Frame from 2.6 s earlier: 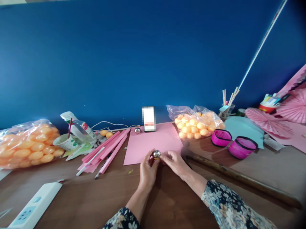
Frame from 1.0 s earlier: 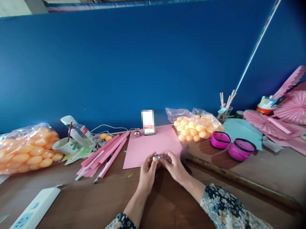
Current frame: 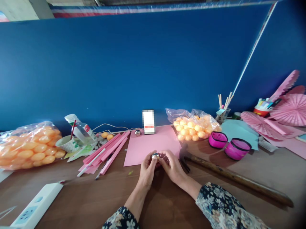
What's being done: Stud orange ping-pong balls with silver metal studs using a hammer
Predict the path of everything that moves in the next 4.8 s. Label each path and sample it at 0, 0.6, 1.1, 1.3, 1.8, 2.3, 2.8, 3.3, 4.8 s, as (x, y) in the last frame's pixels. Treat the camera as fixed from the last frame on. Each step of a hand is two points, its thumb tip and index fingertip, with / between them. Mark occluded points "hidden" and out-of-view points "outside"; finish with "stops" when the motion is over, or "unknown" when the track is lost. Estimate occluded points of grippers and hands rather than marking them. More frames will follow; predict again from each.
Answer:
right hand: (160, 158)/(159, 155) (161, 156)/(159, 157) (162, 155)/(159, 150) (162, 155)/(159, 150) (161, 156)/(159, 149) (159, 160)/(158, 150) (159, 160)/(158, 151) (158, 161)/(158, 152) (164, 154)/(162, 148)

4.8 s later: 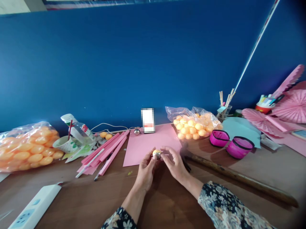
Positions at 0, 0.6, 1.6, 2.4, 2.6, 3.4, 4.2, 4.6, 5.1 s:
claw hammer with wooden handle: (222, 170) (222, 170) (220, 172) (201, 190) (199, 190) (195, 193) (197, 193) stops
left hand: (155, 156)/(154, 148) (152, 154)/(155, 150) (152, 154)/(153, 150) (157, 156)/(159, 150) (158, 157)/(158, 149) (156, 158)/(158, 153) (156, 158)/(158, 153) (154, 156)/(157, 148) (152, 156)/(157, 153)
right hand: (164, 154)/(162, 148) (165, 157)/(158, 154) (199, 162)/(197, 157) (190, 172)/(183, 169) (186, 174)/(180, 168) (183, 174)/(178, 169) (184, 175)/(179, 170) stops

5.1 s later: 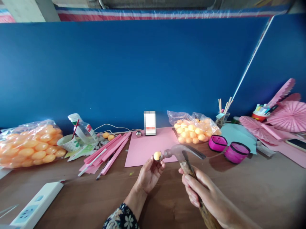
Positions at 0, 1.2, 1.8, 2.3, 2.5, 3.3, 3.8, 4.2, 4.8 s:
orange ping-pong ball with silver studs: (158, 156) (162, 161) (161, 159) (160, 156) (160, 157) (159, 157) stops
claw hammer with wooden handle: (198, 190) (194, 192) (197, 189) (197, 189) (195, 190) (195, 191) (191, 194) (191, 193) (195, 191)
left hand: (155, 157)/(159, 154) (162, 162)/(161, 155) (157, 159)/(161, 155) (156, 158)/(158, 156) (157, 158)/(160, 155) (159, 160)/(159, 155) (161, 161)/(157, 160) (156, 157)/(157, 156) (155, 157)/(156, 152)
right hand: (186, 174)/(182, 172) (183, 175)/(178, 173) (186, 171)/(181, 169) (185, 172)/(181, 171) (184, 173)/(180, 172) (183, 175)/(179, 174) (181, 178)/(177, 175) (180, 176)/(177, 176) (182, 175)/(178, 174)

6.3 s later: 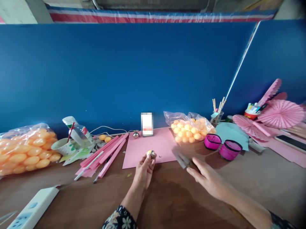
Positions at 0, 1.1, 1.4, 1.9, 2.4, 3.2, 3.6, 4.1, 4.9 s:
claw hammer with wooden handle: (212, 186) (216, 172) stops
left hand: (150, 155)/(150, 152) (148, 155)/(151, 153) (149, 156)/(149, 150) (151, 157)/(150, 149) (151, 157)/(149, 148) (153, 157)/(152, 150) stops
right hand: (189, 168)/(188, 167) (193, 159)/(191, 154) (166, 156)/(162, 156) (163, 158)/(161, 159) (162, 158)/(162, 160) (162, 152)/(160, 152) (162, 153)/(161, 154) stops

